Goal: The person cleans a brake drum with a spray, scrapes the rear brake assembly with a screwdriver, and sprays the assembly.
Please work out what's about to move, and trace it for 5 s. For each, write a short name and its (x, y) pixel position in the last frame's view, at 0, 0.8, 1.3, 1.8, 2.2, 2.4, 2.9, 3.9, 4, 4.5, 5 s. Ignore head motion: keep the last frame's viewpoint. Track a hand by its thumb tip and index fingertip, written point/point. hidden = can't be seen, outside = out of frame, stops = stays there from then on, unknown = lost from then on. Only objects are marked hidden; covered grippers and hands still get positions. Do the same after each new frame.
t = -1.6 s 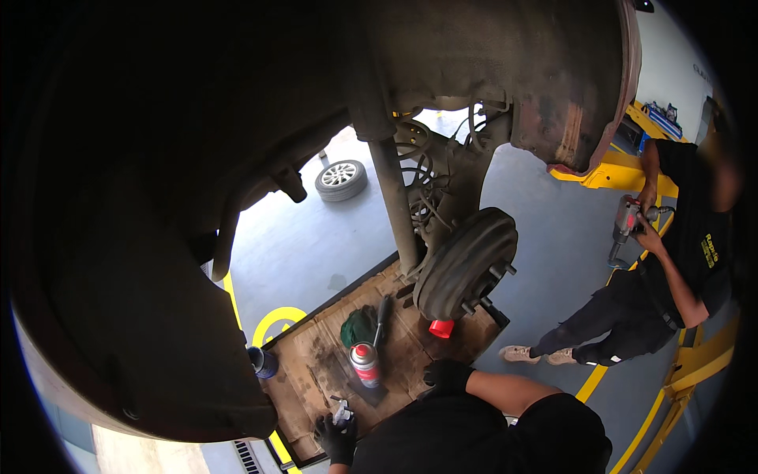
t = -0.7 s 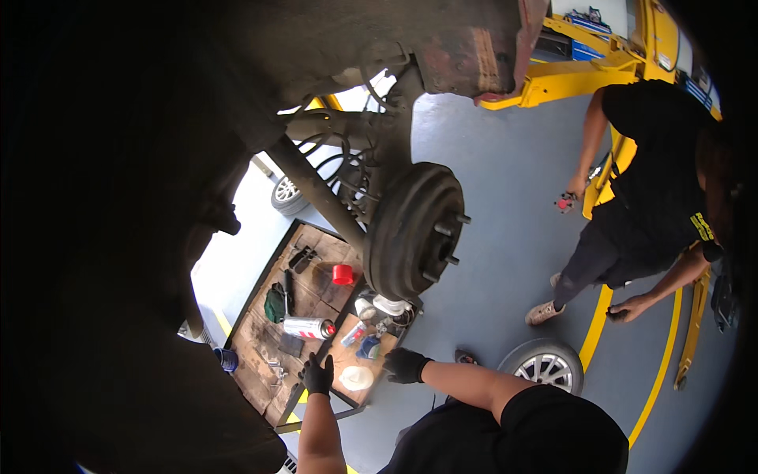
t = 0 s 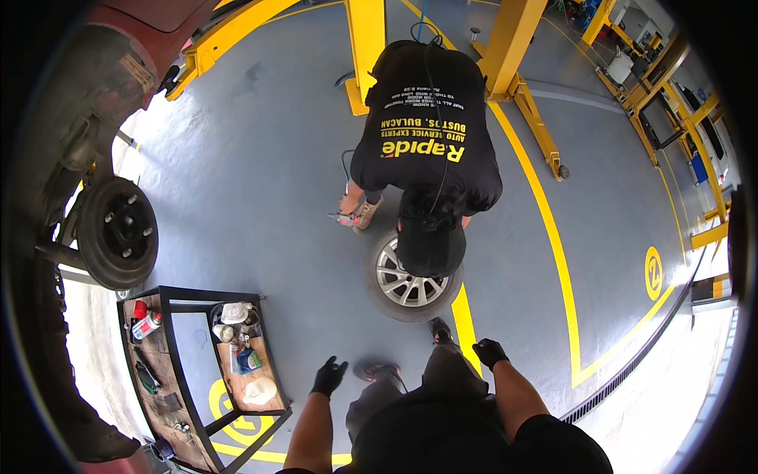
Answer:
black tool cart with cardboard-lined shelves: (199, 373) (199, 373) (199, 373) (196, 376) (189, 377) (190, 376) (181, 373) (190, 379) (188, 379) (164, 395) (143, 380)
left hand: (342, 370)/(332, 360) (368, 418)/(361, 419) outside outside (214, 465)/(199, 455) (203, 457)/(194, 447) (176, 429)/(171, 424) (196, 456)/(196, 449) (195, 455)/(196, 447) (158, 438)/(158, 432) (131, 401)/(130, 395)
right hand: (468, 343)/(473, 345) (386, 356)/(388, 347) outside/(313, 472) (236, 463)/(230, 453) (230, 459)/(229, 453) (222, 460)/(223, 454) (187, 448)/(190, 444) (229, 465)/(236, 462) (228, 465)/(234, 462) (187, 460)/(194, 458) (168, 453)/(173, 459)

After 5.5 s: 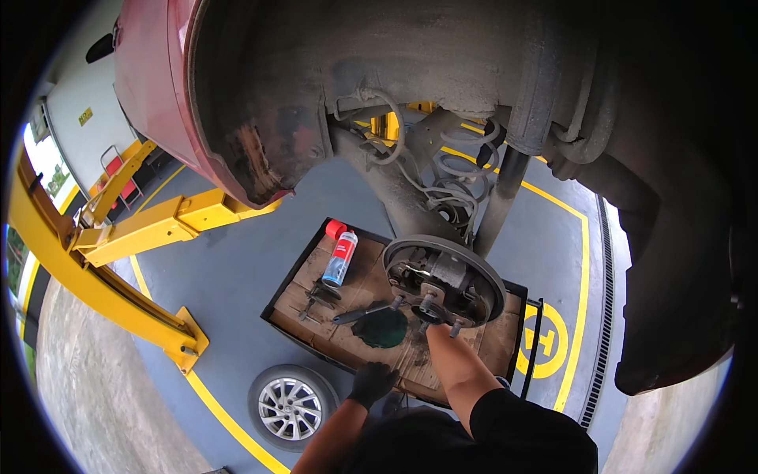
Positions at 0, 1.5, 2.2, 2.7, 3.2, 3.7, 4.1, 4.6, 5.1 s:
dark sandpaper sheet: hidden (435, 294) (443, 287) (424, 313) (428, 301) (421, 283) (464, 263) (449, 265) (448, 321)
left hand: (397, 374)/(386, 375) (418, 278)/(422, 246) (410, 268)/(411, 253) (405, 287)/(404, 270) (416, 294)/(414, 276) (414, 281)/(404, 254) (422, 258)/(427, 238) (423, 257)/(431, 237) (407, 287)/(412, 270)
right hand: (412, 300)/(416, 293) (448, 234)/(445, 213) (456, 234)/(451, 215) (441, 249)/(435, 225) (453, 239)/(440, 220) (440, 240)/(434, 220) (444, 234)/(441, 220) (448, 224)/(447, 215) (458, 228)/(455, 216)

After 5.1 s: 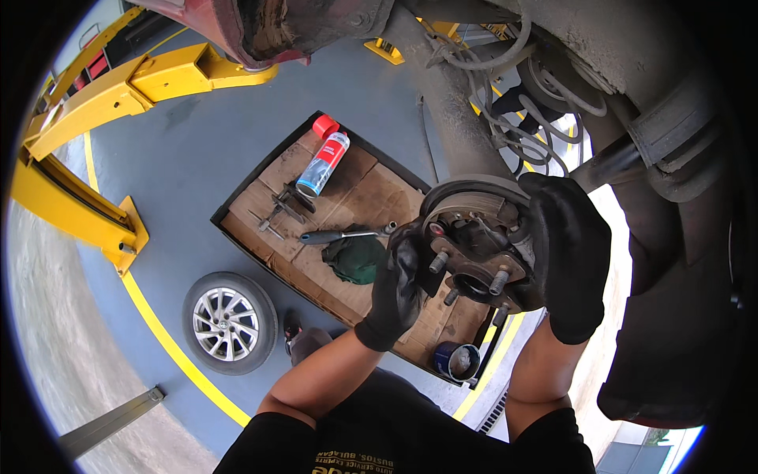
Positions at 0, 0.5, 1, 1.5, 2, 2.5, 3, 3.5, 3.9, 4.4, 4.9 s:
dark sandpaper sheet: (426, 270) (417, 256) (502, 235) (428, 244) (399, 294) (467, 308) (492, 317) (504, 317) (505, 313) (497, 309) (521, 292)
left hand: (422, 243)/(433, 221) (421, 240)/(427, 216) (476, 210)/(490, 189) (452, 229)/(462, 193) (394, 267)/(413, 264) (422, 304)/(441, 301) (444, 283)/(467, 291) (444, 282)/(468, 292) (445, 276)/(466, 287) (436, 273)/(460, 283) (440, 290)/(460, 299)
right hand: (536, 204)/(536, 187) (539, 205)/(538, 189) (546, 205)/(542, 183) (547, 203)/(539, 180) (611, 255)/(589, 231) (450, 326)/(470, 314) (490, 320)/(514, 309) (508, 322)/(522, 304) (493, 316)/(512, 304) (476, 306)/(509, 301) (500, 308)/(537, 292)

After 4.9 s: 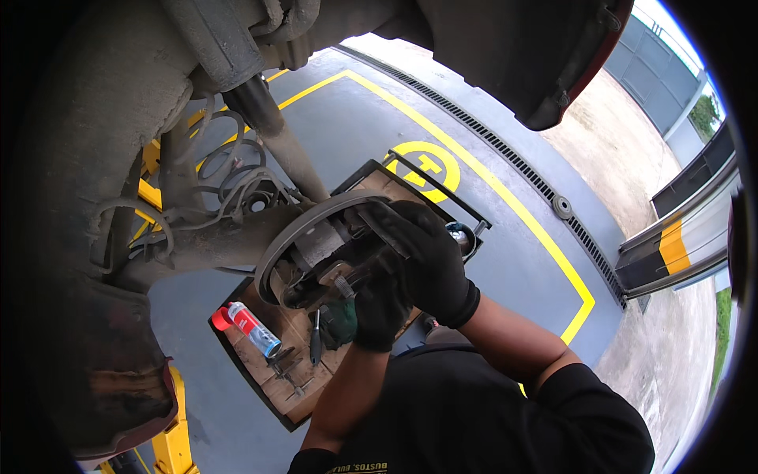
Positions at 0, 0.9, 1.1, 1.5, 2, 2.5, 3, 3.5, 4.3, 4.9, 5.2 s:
dark sandpaper sheet: (381, 225) (388, 223) (386, 224) (350, 232) (354, 232) (390, 224) (386, 226) (374, 244) (367, 239) (394, 230) (387, 229)
left hand: (376, 269)/(388, 253) (395, 263)/(408, 244) (401, 264)/(415, 246) (400, 260)/(415, 244) (398, 264)/(413, 249) (385, 269)/(400, 251) (380, 259)/(399, 239) (372, 259)/(379, 236) (367, 265)/(372, 238) (368, 268)/(373, 249) (366, 279)/(370, 260)
right hand: (393, 246)/(385, 210) (389, 251)/(375, 204) (393, 252)/(376, 208) (376, 256)/(361, 211) (374, 254)/(360, 216) (395, 249)/(375, 206) (394, 253)/(378, 212) (510, 365)/(511, 367) (505, 354)/(505, 359) (386, 264)/(381, 221) (392, 255)/(382, 216)

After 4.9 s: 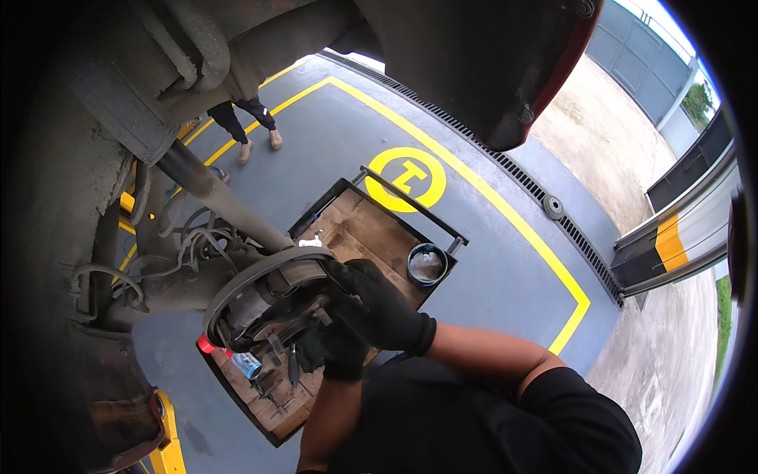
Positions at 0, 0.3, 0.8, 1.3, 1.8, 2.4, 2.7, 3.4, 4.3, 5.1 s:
red and blue spray can: (243, 361) (243, 361) (243, 361) (243, 361) (243, 361) (237, 350) (329, 382) (397, 353) (425, 368) (414, 416)
dark sandpaper sheet: (340, 276) (332, 278) (338, 277) (319, 276) (314, 282) (344, 311) (344, 311) hidden hidden hidden
left hand: (330, 302)/(334, 284) (333, 310)/(334, 292) (356, 303)/(346, 286) (375, 316)/(373, 298) (329, 356)/(322, 348) (261, 363)/(233, 362) (350, 399)/(323, 374) (380, 376)/(351, 350) (364, 381)/(350, 369) (190, 300)/(196, 267)
right hand: (336, 309)/(329, 266) (342, 299)/(327, 263) (342, 299)/(331, 264) (332, 300)/(309, 270) (340, 285)/(322, 262) (357, 332)/(362, 307) (330, 358)/(322, 323) (374, 331)/(370, 282) (389, 326)/(386, 270) (358, 366)/(335, 309)

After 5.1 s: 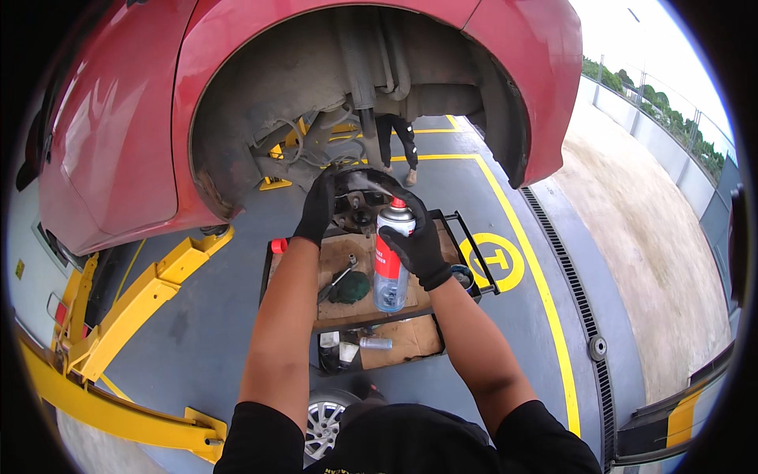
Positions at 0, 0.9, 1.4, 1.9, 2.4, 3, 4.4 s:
red and blue spray can: (393, 257) (318, 257) (292, 249) (323, 290) (425, 293) (416, 276) (403, 265)
left hand: (328, 173)/(339, 168) (319, 162)/(336, 171) (318, 164)/(336, 174) (332, 168)/(353, 173) (335, 168)/(354, 168) (333, 169)/(348, 170) (320, 171)/(341, 171)
right hand: (385, 235)/(398, 193) (330, 265)/(323, 233) (316, 257)/(309, 226) (342, 292)/(334, 265) (431, 263)/(443, 227) (396, 246)/(409, 201) (402, 281)/(389, 245)

